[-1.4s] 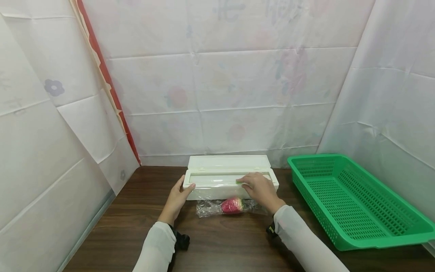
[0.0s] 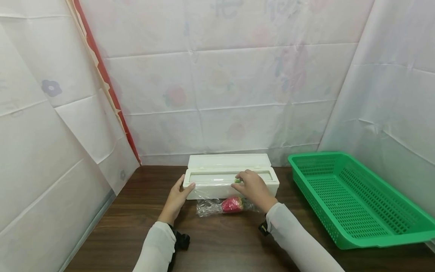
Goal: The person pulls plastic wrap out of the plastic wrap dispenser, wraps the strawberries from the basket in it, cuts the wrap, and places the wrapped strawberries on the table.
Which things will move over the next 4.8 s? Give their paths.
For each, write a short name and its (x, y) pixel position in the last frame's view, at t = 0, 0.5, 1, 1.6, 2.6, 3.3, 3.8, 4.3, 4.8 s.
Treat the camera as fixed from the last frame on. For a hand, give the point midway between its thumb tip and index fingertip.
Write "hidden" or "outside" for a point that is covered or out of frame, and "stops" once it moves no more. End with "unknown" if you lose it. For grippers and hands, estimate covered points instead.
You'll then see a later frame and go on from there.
small green slide cutter: (237, 181) (238, 182) (237, 181) (234, 181) (229, 181) stops

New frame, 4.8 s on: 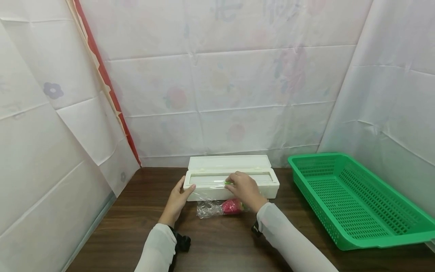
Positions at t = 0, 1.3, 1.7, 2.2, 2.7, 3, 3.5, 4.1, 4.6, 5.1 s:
small green slide cutter: (228, 183) (220, 183) (219, 182) (219, 183) (219, 183) (218, 183) (215, 183) (211, 182) stops
right hand: (220, 185) (215, 185) (215, 184) (213, 184) (210, 186) (210, 186) (208, 186) (207, 186) (207, 185) (206, 182)

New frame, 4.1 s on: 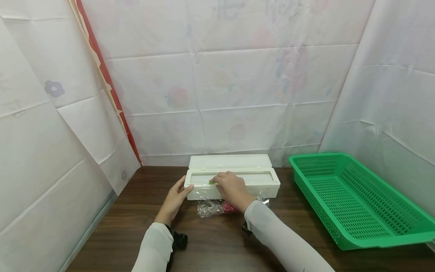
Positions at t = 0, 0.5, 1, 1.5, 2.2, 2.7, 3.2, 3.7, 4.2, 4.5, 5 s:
small green slide cutter: (212, 181) (210, 182) (211, 182) (211, 183) (210, 183) (206, 182) (203, 183) stops
right hand: (207, 185) (207, 184) (206, 181) (202, 185) (202, 185) (201, 185) (200, 185) (199, 184) (194, 183) stops

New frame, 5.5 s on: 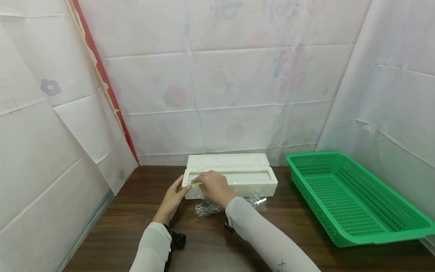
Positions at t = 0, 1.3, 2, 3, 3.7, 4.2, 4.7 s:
left hand: (181, 180) (181, 180) (181, 180) (179, 170) (218, 202) (221, 207) (222, 217)
right hand: (190, 184) (186, 185) (189, 180) (228, 179) (233, 201) (231, 204) (233, 212)

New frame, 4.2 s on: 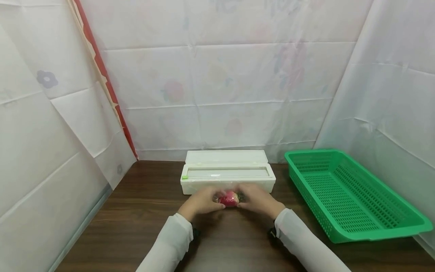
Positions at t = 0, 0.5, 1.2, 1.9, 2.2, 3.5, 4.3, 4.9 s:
red strawberry in clear plastic wrap: (229, 199) (230, 207) (233, 218) (233, 217) (232, 217) (232, 213) stops
left hand: (219, 203) (219, 212) (221, 221) (220, 219) (219, 220) (226, 211) (220, 213) (224, 211)
right hand: (229, 200) (231, 208) (233, 218) (232, 218) (232, 217) (231, 215) stops

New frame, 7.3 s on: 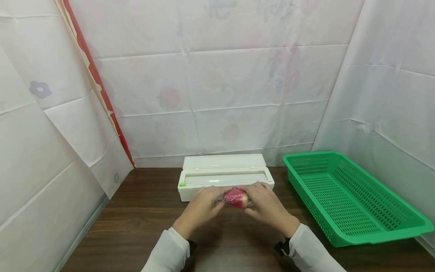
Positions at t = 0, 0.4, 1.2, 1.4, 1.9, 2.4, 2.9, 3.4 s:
red strawberry in clear plastic wrap: (236, 198) (235, 198) (234, 190) (233, 188) (231, 185) (232, 185) (233, 187) (234, 188)
left hand: (225, 195) (232, 199) (230, 192) (228, 189) (226, 185) (226, 187) (229, 189) (229, 190)
right hand: (234, 199) (233, 197) (241, 189) (241, 186) (242, 191) (244, 196) (241, 196) (233, 201)

